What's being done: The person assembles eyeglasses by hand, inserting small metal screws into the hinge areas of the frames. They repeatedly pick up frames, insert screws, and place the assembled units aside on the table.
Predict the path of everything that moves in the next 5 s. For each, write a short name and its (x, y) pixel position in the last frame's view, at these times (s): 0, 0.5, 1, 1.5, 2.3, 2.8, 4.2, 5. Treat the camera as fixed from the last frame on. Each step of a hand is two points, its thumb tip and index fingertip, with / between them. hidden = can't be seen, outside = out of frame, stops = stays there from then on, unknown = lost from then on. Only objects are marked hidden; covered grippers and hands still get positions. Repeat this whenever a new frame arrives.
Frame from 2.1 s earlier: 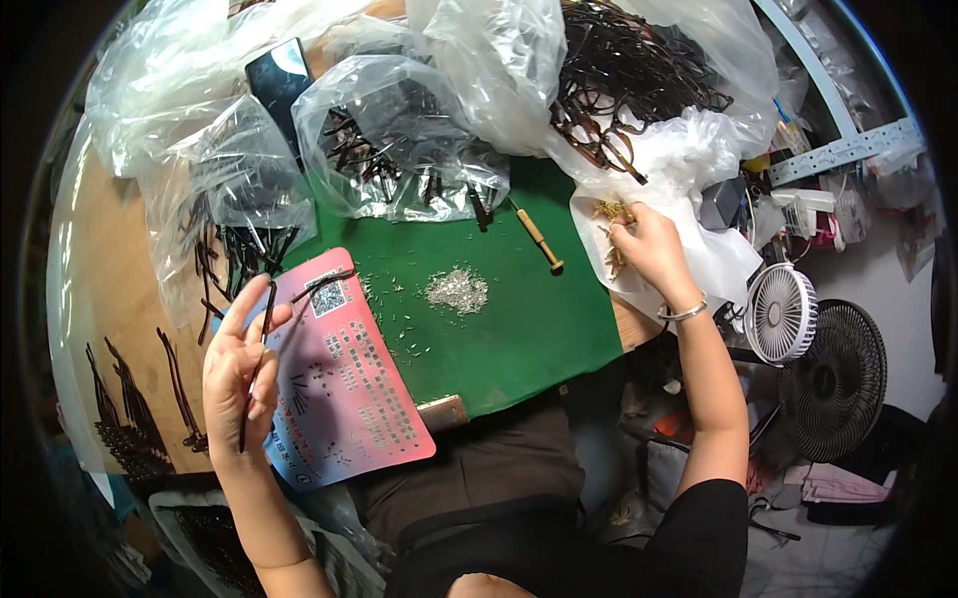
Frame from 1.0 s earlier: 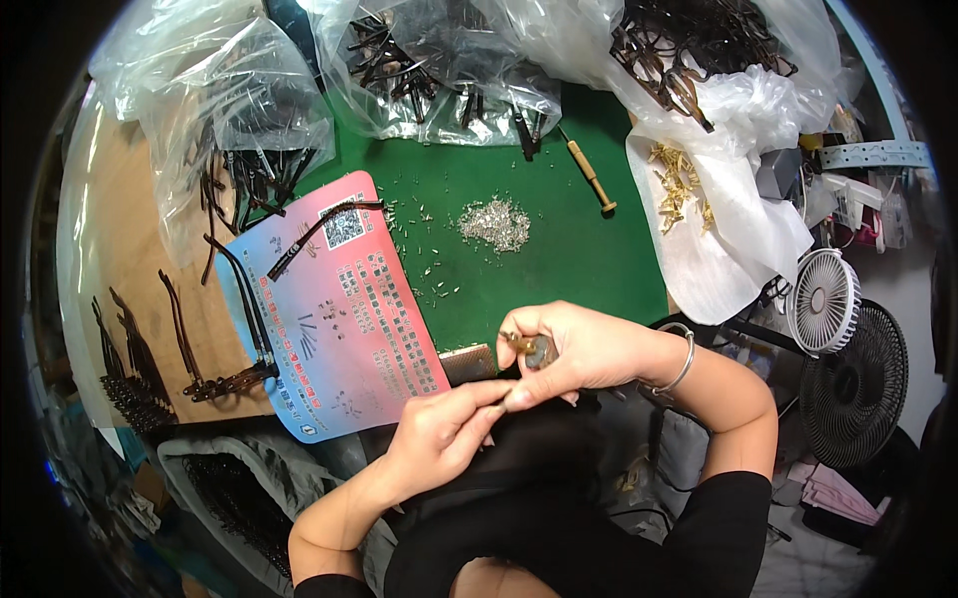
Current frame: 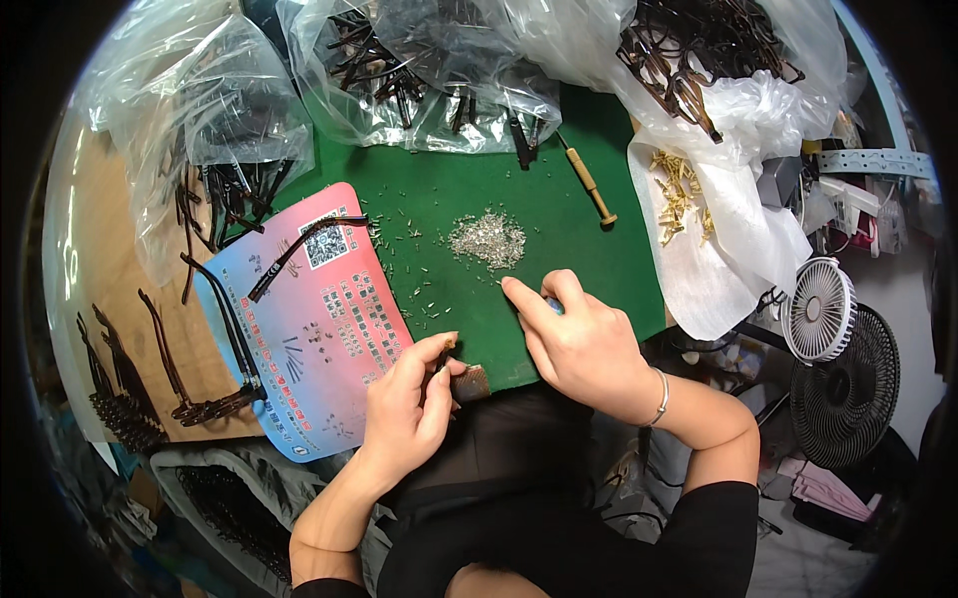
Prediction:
green electric screwdriver with brass tip: (552, 305) (547, 302) (475, 368) (466, 363) (523, 333) (596, 287) (536, 363) (533, 326)
dark brown eyeglass temple arm: hidden hidden hidden hidden hidden (388, 176) (487, 408) (436, 380)
left hand: (441, 369)/(448, 336) (437, 366)/(440, 339) (438, 360)/(438, 334) (433, 359)/(435, 332) (425, 131)/(397, 112) (360, 228)/(385, 215) (477, 422)/(492, 390) (440, 382)/(451, 347)
right hand: (534, 328)/(515, 284) (533, 326)/(508, 289) (479, 386)/(464, 360) (469, 370)/(455, 353) (516, 351)/(503, 317) (592, 294)/(583, 277) (504, 398)/(507, 394) (529, 356)/(520, 311)

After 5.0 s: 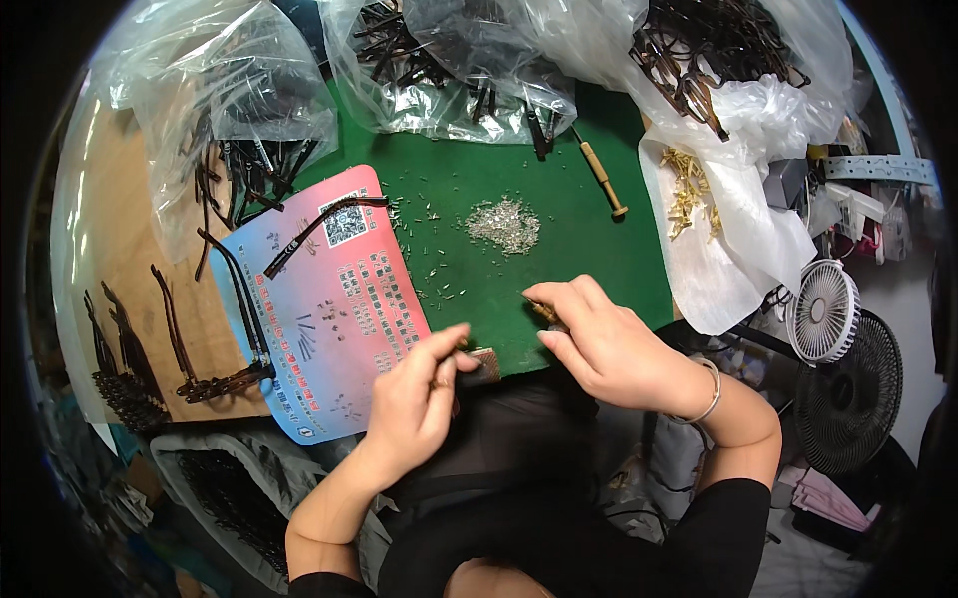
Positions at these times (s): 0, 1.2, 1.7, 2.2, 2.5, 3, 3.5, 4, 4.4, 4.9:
green electric screwdriver with brass tip: (546, 312) (481, 350) (481, 344) (471, 356) (513, 310) (756, 97) (747, 154) (733, 121) (756, 136) (729, 102)
dark brown eyeglass temple arm: hidden hidden hidden hidden hidden (357, 443) (404, 421) (418, 414) (412, 409) (410, 387)
dark brown eyeglass temple arm: (448, 363) (446, 342) (447, 337) (447, 336) (422, 322) (444, 360) (370, 302) (364, 346) (351, 348) (353, 326)
dark brown eyeglass frame front: hidden hidden hidden hidden hidden hidden (710, 87) (713, 68) (762, 96) (741, 70)
left hand: (452, 366)/(464, 331) (446, 351)/(452, 312) (447, 351)/(451, 305) (441, 347)/(445, 297) (419, 331)/(443, 315) (423, 381)/(422, 310) (407, 322)/(409, 318) (402, 325)/(405, 317) (400, 323)/(402, 319) (395, 311)/(397, 308)
right hand: (541, 342)/(533, 298) (498, 368)/(484, 344) (486, 351)/(469, 344) (490, 371)/(477, 337) (515, 329)/(505, 289) (724, 110)/(729, 118) (720, 105)/(710, 101) (740, 74)/(710, 44) (770, 76)/(756, 78) (727, 46)/(726, 66)

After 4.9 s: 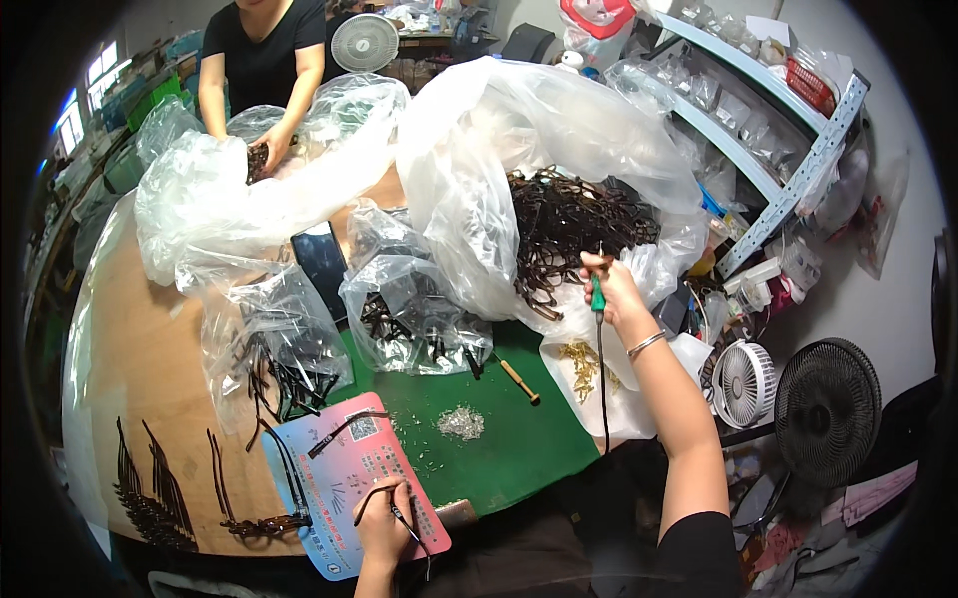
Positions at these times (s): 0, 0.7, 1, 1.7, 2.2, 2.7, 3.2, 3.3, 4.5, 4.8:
green electric screwdriver with brass tip: (597, 290) (531, 450) (555, 433) (473, 523) (473, 527) (480, 470) (469, 471) (468, 471) (457, 489) (446, 492)
dark brown eyeglass temple arm: (415, 535) (428, 527) (433, 529) (425, 534) (437, 534) stops
dark brown eyeglass temple arm: (370, 495) (371, 489) (384, 495) (345, 489) (384, 509) (382, 536) (395, 537) (401, 539) (369, 511) (375, 508)
dark brown eyeglass frame front: (599, 262) (524, 441) (535, 434) (448, 523) (448, 525) (430, 548) stops
left hand: (399, 485)/(400, 483) (405, 483)/(402, 479) (414, 483)/(409, 479) (404, 487)/(404, 484) (405, 488)/(406, 482) (400, 501)/(409, 492) (411, 501)/(416, 491) stops
right hand: (585, 250)/(589, 264) (536, 454)/(537, 444) (547, 444)/(558, 434) (468, 532)/(473, 519) (466, 534)/(470, 520) (474, 493)/(456, 469) (467, 491)/(439, 466) (467, 491)/(438, 466) (460, 504)/(436, 490) (459, 500)/(442, 485)

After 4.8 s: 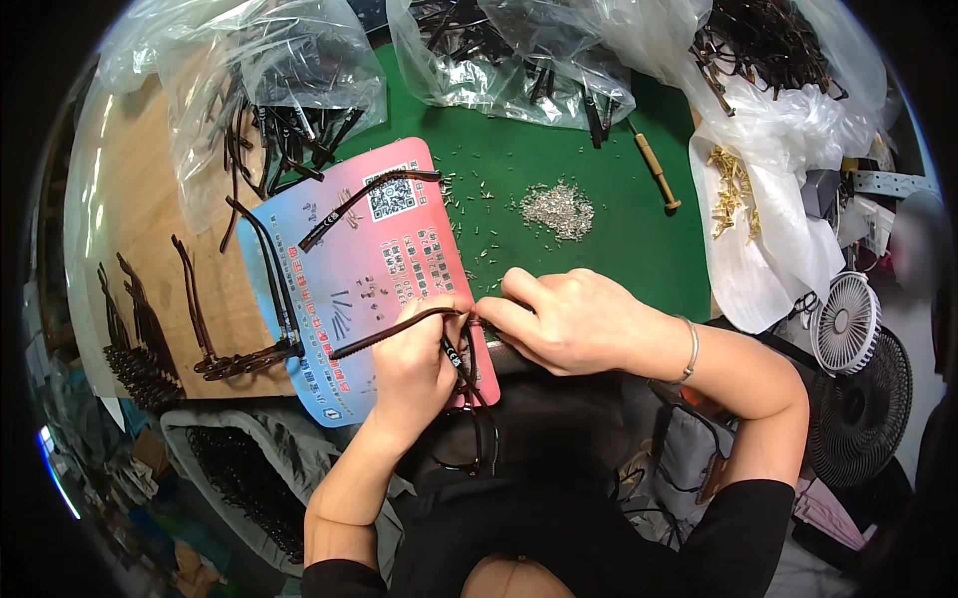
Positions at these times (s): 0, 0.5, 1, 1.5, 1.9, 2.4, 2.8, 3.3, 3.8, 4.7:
green electric screwdriver with brass tip: (506, 315) (534, 262) (561, 270) (545, 267) (547, 267) (559, 281) (561, 285) (536, 357) (519, 346) (512, 348)
dark brown eyeglass temple arm: (472, 387) (472, 330) (455, 402) (441, 462) (441, 469) (416, 435) (423, 444) (445, 457) (448, 457) (429, 452)
dark brown eyeglass temple arm: (395, 327) (388, 269) (372, 261) (359, 238) (346, 220) (290, 233) (307, 229) (325, 220) (338, 206) (332, 205)
dark brown eyeglass frame front: (469, 396) (449, 327) (446, 316) (444, 298) (443, 294) (420, 294) (426, 293) (439, 292) (441, 286) (442, 285)
left hand: (442, 325)/(458, 301) (420, 256)/(423, 232) (449, 375)/(439, 353) (470, 396)/(467, 386) (469, 391)/(469, 382) (474, 378)/(468, 367) (476, 376)/(467, 373) (469, 375)/(462, 374) (475, 374)/(461, 374) (467, 371)/(451, 380)
right hand: (520, 331)/(502, 305) (514, 310)/(500, 257) (539, 293)/(518, 254) (536, 293)/(508, 249) (532, 292)/(501, 255) (538, 309)/(513, 275) (539, 323)/(513, 292) (530, 378)/(504, 370) (525, 368)/(500, 352) (521, 372)/(500, 352)

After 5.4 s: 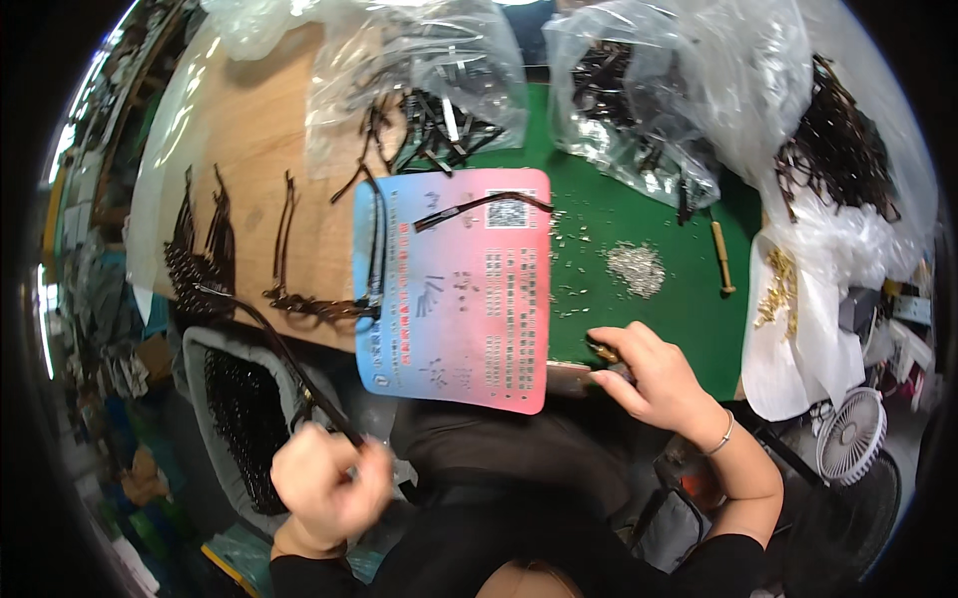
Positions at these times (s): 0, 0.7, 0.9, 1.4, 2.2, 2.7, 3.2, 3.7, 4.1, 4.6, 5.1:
green electric screwdriver with brass tip: (605, 353) (605, 354) (634, 365) (768, 252) (650, 357) (623, 362) (610, 375) (642, 342) (675, 349) stops
dark brown eyeglass temple arm: (278, 342) (340, 278) (357, 263) (393, 231) stops
dark brown eyeglass frame front: (364, 447) (329, 301) stops
dark brown eyeglass temple arm: (479, 202) (482, 199) (491, 230) (524, 353) (570, 389) (572, 384) (565, 407) (536, 352) (542, 360) (542, 356) (541, 373)
left hand: (406, 458)/(382, 463) (428, 232)/(414, 215) (420, 238)/(418, 235) (466, 344)/(455, 329) (566, 398)/(577, 374) (571, 396)/(584, 373) (564, 412)/(588, 388) (537, 360)/(550, 332) (535, 365)/(555, 336) stops
right hand: (595, 378)/(596, 338) (588, 368)/(592, 338) (617, 377)/(619, 348) (766, 261)/(771, 256) (613, 380)/(613, 377) (585, 365)/(598, 363) (573, 404)/(590, 365) (618, 372)/(645, 317) (644, 358)/(648, 319) (646, 352)/(651, 312) (646, 352)/(650, 311)

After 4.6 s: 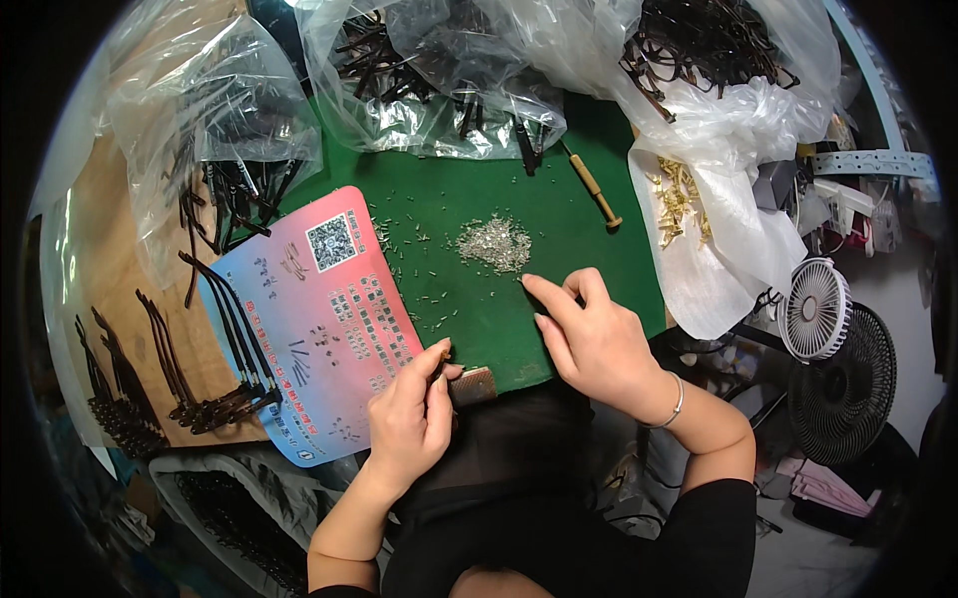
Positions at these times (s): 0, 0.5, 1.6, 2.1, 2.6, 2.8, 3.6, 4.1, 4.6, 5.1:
green electric screwdriver with brass tip: (578, 300) (570, 305) (467, 371) (481, 369) (524, 329) (521, 324) (659, 168) (691, 208) (540, 354) (535, 391)
dark brown eyeglass temple arm: hidden hidden hidden hidden hidden hidden (410, 337) (410, 397) (491, 400) (512, 431)
left hand: (436, 380)/(440, 345) (435, 384)/(442, 350) (436, 366)/(436, 338) (436, 363)/(437, 333) (444, 359)/(444, 350) (478, 258)/(467, 250) (443, 466)/(414, 402) (423, 408)/(433, 377) (492, 410)/(505, 385) (512, 437)/(524, 419)
right hand: (547, 323)/(535, 282) (547, 323)/(532, 282) (480, 386)/(463, 364) (491, 391)/(470, 354) (520, 354)/(512, 310) (518, 344)/(511, 307) (660, 184)/(665, 173) (665, 228)/(669, 222) (505, 382)/(510, 364) (519, 445)/(501, 402)

